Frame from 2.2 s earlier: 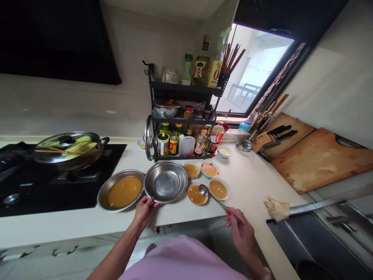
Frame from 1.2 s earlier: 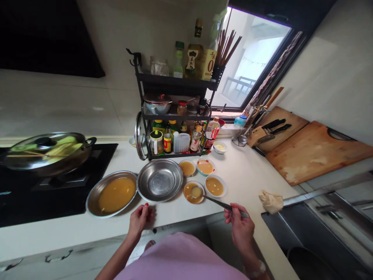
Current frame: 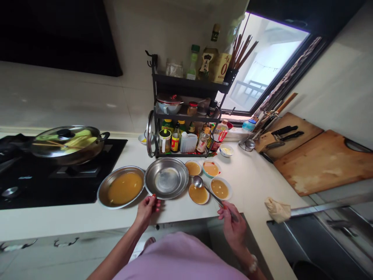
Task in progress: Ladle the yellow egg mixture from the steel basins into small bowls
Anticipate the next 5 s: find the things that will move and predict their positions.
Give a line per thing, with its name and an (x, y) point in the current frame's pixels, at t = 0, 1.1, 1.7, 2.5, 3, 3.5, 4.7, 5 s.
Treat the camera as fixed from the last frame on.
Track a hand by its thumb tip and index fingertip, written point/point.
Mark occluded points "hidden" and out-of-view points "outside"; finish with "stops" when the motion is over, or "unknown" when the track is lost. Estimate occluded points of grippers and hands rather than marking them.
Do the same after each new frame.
long-handled steel ladle: (214, 196) (216, 196) (202, 190) (217, 201) (214, 195) (197, 187) (222, 203) (220, 199)
right hand: (225, 210)/(221, 203) (234, 198)/(232, 198) (214, 205)/(209, 199) (233, 206)/(232, 205) (230, 199)/(229, 198) (207, 201)/(202, 197) (240, 208)/(237, 207) (239, 203)/(237, 202)

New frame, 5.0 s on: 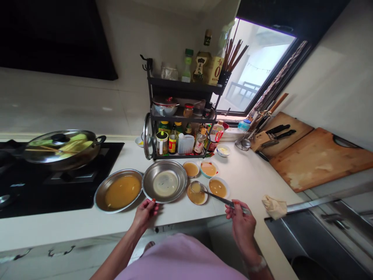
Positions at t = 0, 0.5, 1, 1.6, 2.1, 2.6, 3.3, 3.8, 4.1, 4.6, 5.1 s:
long-handled steel ladle: (218, 198) (196, 190) (214, 197) (218, 201) (217, 198) (193, 190) (213, 204) (218, 203) (220, 201) (205, 190) (198, 189)
right hand: (236, 201)/(234, 201) (206, 197)/(202, 194) (224, 209)/(220, 203) (234, 205)/(232, 204) (234, 200)/(231, 201) (203, 201)/(198, 196) (224, 212)/(221, 209) (234, 207)/(232, 206) (237, 205)/(234, 205) (221, 192)/(220, 192) (208, 204)/(203, 198)

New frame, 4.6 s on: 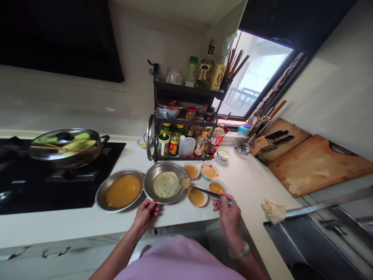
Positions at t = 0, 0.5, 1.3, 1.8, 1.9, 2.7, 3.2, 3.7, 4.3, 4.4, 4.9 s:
long-handled steel ladle: (206, 191) (199, 190) (218, 206) (221, 203) (221, 202) (220, 203) (219, 204) (216, 204) (216, 204) (217, 203) (220, 203)
right hand: (221, 194)/(221, 194) (209, 205)/(204, 199) (233, 210)/(231, 209) (237, 206)/(236, 206) (238, 205)/(236, 206) (235, 206)/(234, 205) (234, 207)/(232, 207) (230, 208)/(228, 207) (229, 207)/(227, 207) (230, 207)/(228, 207) (236, 206)/(233, 206)

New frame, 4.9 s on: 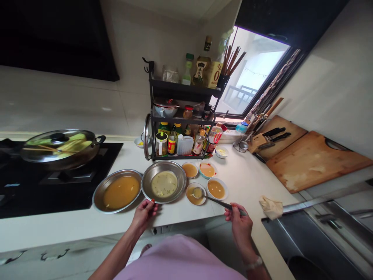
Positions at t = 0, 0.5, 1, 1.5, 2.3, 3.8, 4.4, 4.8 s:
long-handled steel ladle: (218, 201) (216, 201) (217, 198) (197, 188) (212, 200) (195, 188) (213, 202) (215, 201)
right hand: (234, 204)/(232, 204) (229, 205)/(228, 204) (232, 200)/(230, 200) (205, 198)/(201, 194) (226, 204)/(223, 203) (205, 201)/(200, 197) (224, 207)/(221, 206) (229, 204)/(228, 204)

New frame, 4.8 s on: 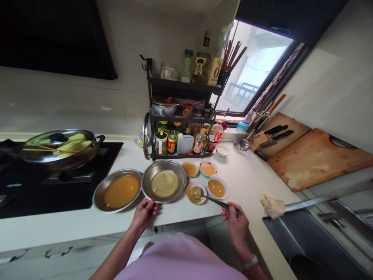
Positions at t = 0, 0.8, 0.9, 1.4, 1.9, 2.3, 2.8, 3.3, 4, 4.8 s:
long-handled steel ladle: (216, 201) (204, 189) (198, 187) (207, 191) (211, 201) (215, 201) (213, 196) (190, 190) (213, 205) (216, 200)
right hand: (230, 204)/(228, 203) (218, 191)/(217, 190) (211, 190)/(209, 188) (218, 202)/(214, 196) (221, 210)/(217, 207) (229, 204)/(228, 204) (229, 198)/(227, 198) (199, 201)/(193, 197) (225, 210)/(223, 208) (232, 202)/(230, 201)

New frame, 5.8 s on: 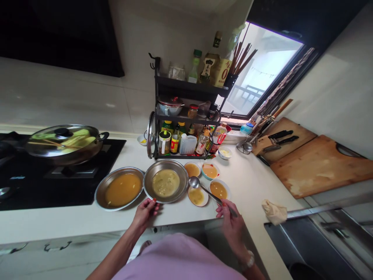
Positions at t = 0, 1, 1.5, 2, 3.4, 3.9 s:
long-handled steel ladle: (212, 195) (218, 204) (207, 193) (200, 194) (222, 206) (206, 192)
left hand: (158, 199)/(155, 204) (158, 200)/(154, 204) (158, 199)/(155, 203) (157, 200)/(156, 205) (196, 206)/(191, 193) unknown
right hand: (224, 205)/(221, 201) (235, 208)/(233, 207) (223, 195)/(222, 195) (210, 206)/(205, 202) (240, 211)/(237, 211) (220, 195)/(217, 194)

